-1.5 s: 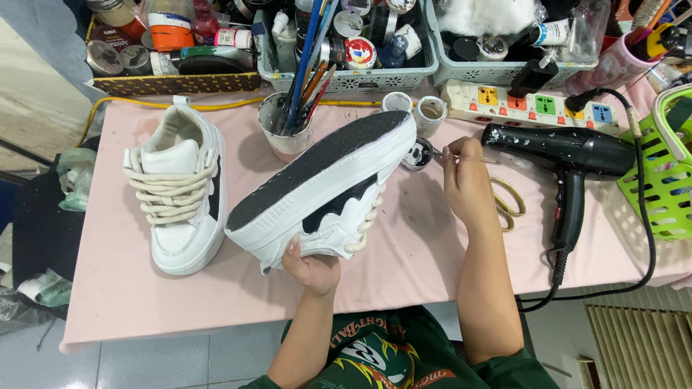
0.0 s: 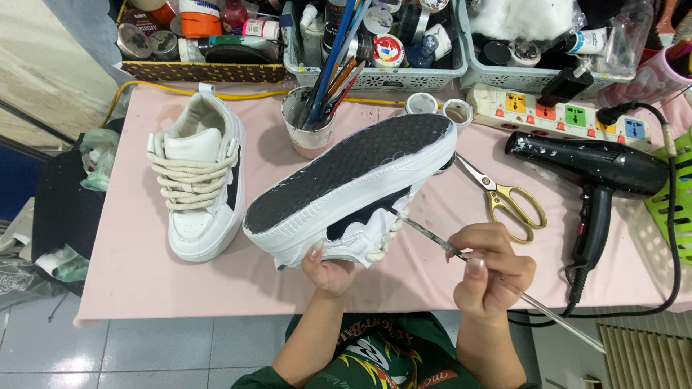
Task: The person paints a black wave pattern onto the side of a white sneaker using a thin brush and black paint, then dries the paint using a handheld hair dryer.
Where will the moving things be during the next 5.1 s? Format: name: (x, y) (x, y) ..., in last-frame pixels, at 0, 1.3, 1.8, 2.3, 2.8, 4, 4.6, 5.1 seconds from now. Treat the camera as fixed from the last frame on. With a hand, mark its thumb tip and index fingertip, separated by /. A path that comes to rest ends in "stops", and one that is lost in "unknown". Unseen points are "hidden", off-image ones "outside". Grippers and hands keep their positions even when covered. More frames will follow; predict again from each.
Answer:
thin paintbrush: (497, 281) (495, 281) (497, 279) (493, 284) (494, 283) (482, 292) (541, 199) (480, 170)
left hand: (315, 246)/(326, 209) (316, 245)/(326, 208) (315, 245)/(327, 209) (316, 245)/(328, 207) (316, 245)/(328, 207) (314, 245)/(322, 207) (312, 240)/(312, 202) (311, 242)/(309, 206)
right hand: (475, 255)/(487, 253) (471, 252)/(482, 255) (474, 252)/(486, 254) (471, 256)/(482, 257) (466, 256)/(478, 253) (455, 263)/(460, 262) (508, 181)/(522, 183) (466, 169)/(475, 162)

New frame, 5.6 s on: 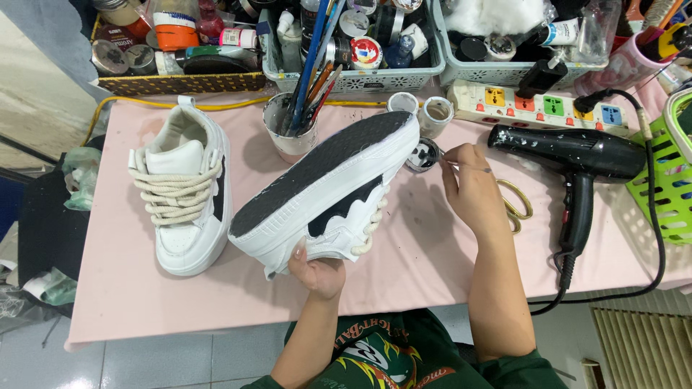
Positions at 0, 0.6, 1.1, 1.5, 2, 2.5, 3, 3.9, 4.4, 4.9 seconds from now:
thin paintbrush: (460, 164) (483, 274) (462, 273) (472, 270) (468, 271) (465, 270) (446, 280) (463, 272) (463, 271) (448, 277)
left hand: (300, 246)/(300, 207) (297, 246)/(305, 210) (298, 247)/(307, 210) (300, 247)/(311, 210) (299, 245)/(307, 211) (299, 246)/(307, 210) (299, 245)/(306, 210) (303, 245)/(311, 210) (305, 247)/(308, 209) (310, 247)/(314, 210)
right hand: (446, 163)/(453, 158) (473, 252)/(489, 255) (438, 240)/(448, 255) (448, 237)/(460, 246) (444, 237)/(454, 246) (437, 241)/(446, 251) (420, 245)/(430, 258) (441, 235)/(445, 251) (438, 240)/(445, 253) (422, 246)/(430, 260)

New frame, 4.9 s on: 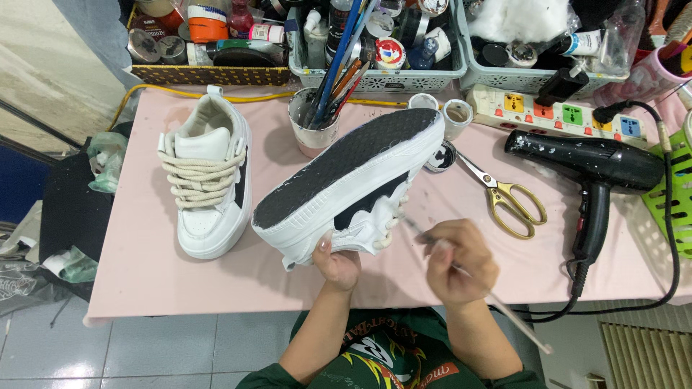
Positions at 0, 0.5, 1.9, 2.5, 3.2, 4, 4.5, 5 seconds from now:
white sneaker with black wave: (349, 186) (360, 188) (340, 191) (375, 201) (424, 169) (393, 197) (354, 178) (358, 178)
thin paintbrush: (465, 273) (579, 272) (449, 229) (494, 239) (562, 160) (549, 148) (577, 203) (501, 162)
left hand: (325, 239)/(330, 205) (311, 232)/(320, 200) (346, 242)/(357, 207) (397, 267)/(396, 221) (372, 307)/(381, 275) (348, 179)/(334, 146) (322, 188)/(291, 157) (322, 196)/(308, 167)
right hand: (441, 242)/(447, 256) (595, 259)/(583, 265) (396, 259)/(434, 247) (422, 227)/(460, 240) (465, 173)/(501, 192) (453, 192)/(504, 189) (581, 162)/(557, 158) (510, 161)/(512, 163)

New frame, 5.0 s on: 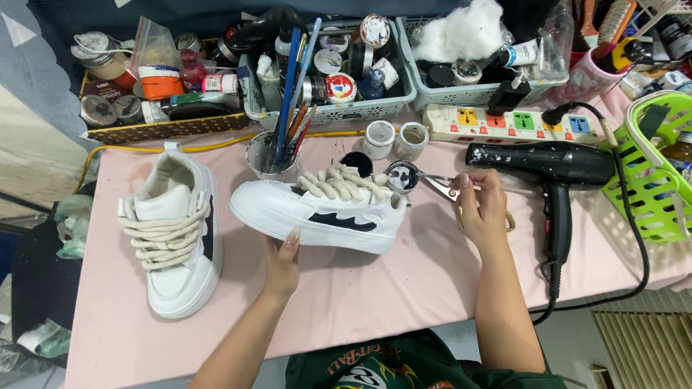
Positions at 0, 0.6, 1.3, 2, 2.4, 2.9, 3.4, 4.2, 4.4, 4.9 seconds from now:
thin paintbrush: (454, 182) (452, 192) (473, 283) (394, 265) (392, 266) (388, 276) (402, 275) (404, 271) stops
left hand: (291, 236)/(275, 209) (285, 231)/(270, 209) (300, 229)/(272, 205) stops
right hand: (462, 180)/(464, 181) (439, 190)/(447, 189) (462, 264)/(474, 258) (388, 257)/(399, 252) (386, 256)/(394, 251) (370, 260)/(377, 260) (384, 256)/(388, 257) (384, 254)/(390, 258) (381, 253)/(390, 254) (386, 253)/(396, 249)

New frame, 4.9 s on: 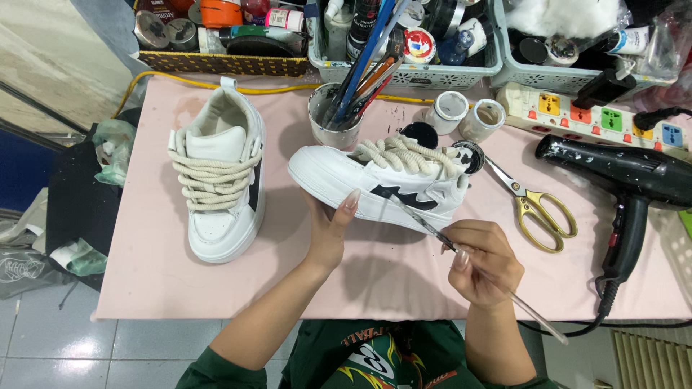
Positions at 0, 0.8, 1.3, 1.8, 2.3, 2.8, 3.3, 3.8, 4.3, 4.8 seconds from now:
thin paintbrush: (476, 267) (478, 263) (513, 254) (493, 247) (584, 272) (610, 257) (587, 273) (491, 265) (483, 264) (515, 268)
left hand: (354, 201)/(317, 167) (349, 196)/(319, 167) (335, 187)/(311, 162) (336, 186)/(313, 162) (317, 176)/(334, 165) (312, 179)/(329, 163) (325, 181)/(317, 172) (326, 182)/(318, 172) (325, 182)/(318, 174) (318, 183)/(314, 171)
right hand: (459, 247)/(473, 245) (461, 244)/(475, 244) (510, 242)/(520, 242) (478, 232)/(491, 229) (605, 274)/(607, 272) (612, 261)/(620, 266) (569, 247)/(571, 244) (479, 250)/(487, 248) (471, 250)/(478, 249) (507, 257)/(513, 254)

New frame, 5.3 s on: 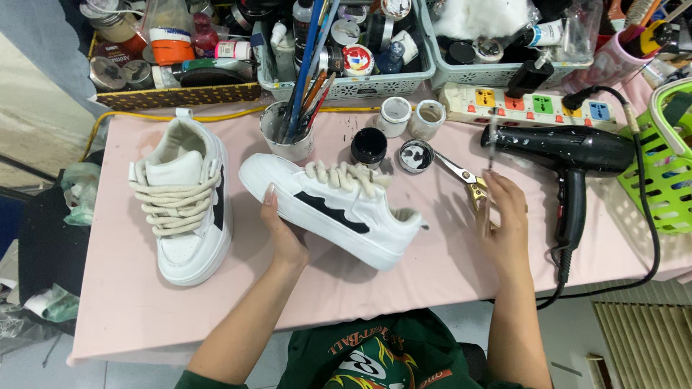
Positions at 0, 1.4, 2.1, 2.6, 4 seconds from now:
white sneaker with black wave: (330, 210) (294, 213) (303, 215) (399, 213) (396, 197)
thin paintbrush: (490, 173) (334, 152) (341, 138) stops
black hair dryer: (571, 156) (571, 156) (571, 156) (573, 155) (603, 187)
left hand: (265, 196)/(287, 180) (246, 211)/(211, 202) (220, 204)/(248, 171) (358, 168)/(354, 161) (379, 143)/(351, 154)
right hand: (482, 203)/(486, 175) (346, 198)/(332, 166) (449, 199)/(457, 172) (557, 194)/(573, 203) (595, 211)/(650, 179)

